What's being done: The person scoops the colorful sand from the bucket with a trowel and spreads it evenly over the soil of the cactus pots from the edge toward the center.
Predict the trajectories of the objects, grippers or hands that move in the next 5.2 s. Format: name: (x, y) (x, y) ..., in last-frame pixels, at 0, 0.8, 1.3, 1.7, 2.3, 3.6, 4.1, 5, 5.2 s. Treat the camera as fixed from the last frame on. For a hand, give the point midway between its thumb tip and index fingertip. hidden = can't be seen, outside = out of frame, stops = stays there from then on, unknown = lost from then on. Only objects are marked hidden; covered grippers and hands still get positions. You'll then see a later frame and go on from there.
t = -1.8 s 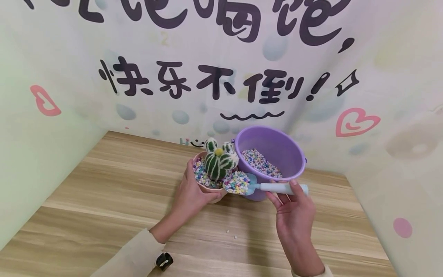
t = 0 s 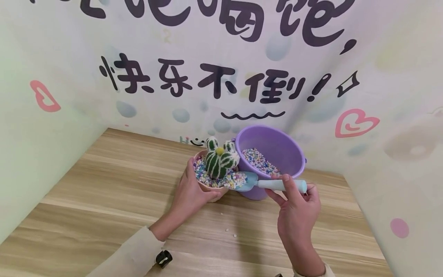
light blue trowel: (260, 184) (256, 185) (255, 178) (255, 174) (259, 165) (283, 137) (276, 134) (268, 135) (267, 136)
right hand: (289, 180) (283, 176) (280, 165) (279, 158) (282, 145) (305, 115) (293, 113) (276, 117) (275, 118)

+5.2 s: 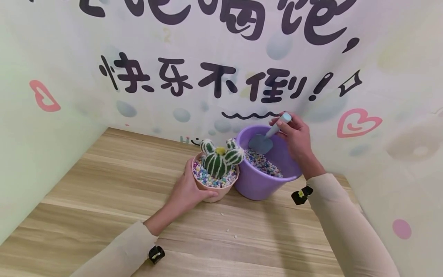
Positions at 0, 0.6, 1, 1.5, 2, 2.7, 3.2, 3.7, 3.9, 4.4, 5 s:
light blue trowel: (268, 135) (268, 138) (267, 140) (266, 145) (267, 147) (269, 151) stops
right hand: (277, 118) (278, 121) (275, 124) (271, 129) (274, 128) (279, 127) (280, 127) (281, 128) stops

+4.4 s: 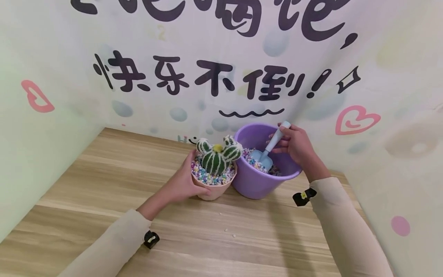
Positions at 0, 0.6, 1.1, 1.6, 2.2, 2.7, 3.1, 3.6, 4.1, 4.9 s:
light blue trowel: (267, 152) (268, 152) (269, 150) (269, 148) (271, 145) (276, 143) (282, 146) (285, 152) (286, 157) (282, 169)
left hand: (204, 168) (205, 170) (204, 171) (204, 171) (205, 174) (204, 169) (203, 170) (203, 174) (202, 176) (202, 179)
right hand: (278, 127) (281, 128) (282, 127) (283, 127) (288, 126) (295, 126) (303, 129) (308, 136) (313, 142) (311, 158)

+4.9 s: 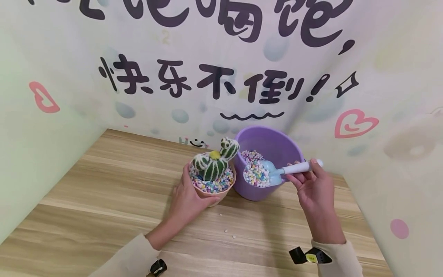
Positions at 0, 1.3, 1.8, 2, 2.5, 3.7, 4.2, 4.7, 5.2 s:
light blue trowel: (282, 171) (262, 187) (257, 185) (256, 184) (260, 184) (260, 182) (254, 183) (251, 184) (249, 185)
right hand: (310, 160) (295, 184) (288, 180) (288, 179) (290, 177) (291, 174) (287, 173) (283, 172) (279, 173)

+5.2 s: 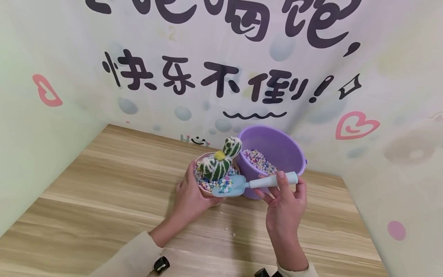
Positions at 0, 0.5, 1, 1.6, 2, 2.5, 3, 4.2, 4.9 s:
cactus in a peach pot: (216, 177) (217, 177) (217, 177) (217, 176) (217, 177) (216, 176) (214, 174) (211, 168) (210, 161)
light blue trowel: (252, 184) (250, 184) (244, 183) (240, 183) (241, 182) (254, 173) (267, 166) (288, 148) (288, 144)
left hand: (208, 178) (207, 178) (208, 178) (207, 179) (208, 179) (206, 178) (205, 175) (201, 166) (200, 158)
right hand: (282, 172) (280, 170) (272, 169) (268, 169) (270, 167) (284, 158) (294, 148) (318, 134) (312, 126)

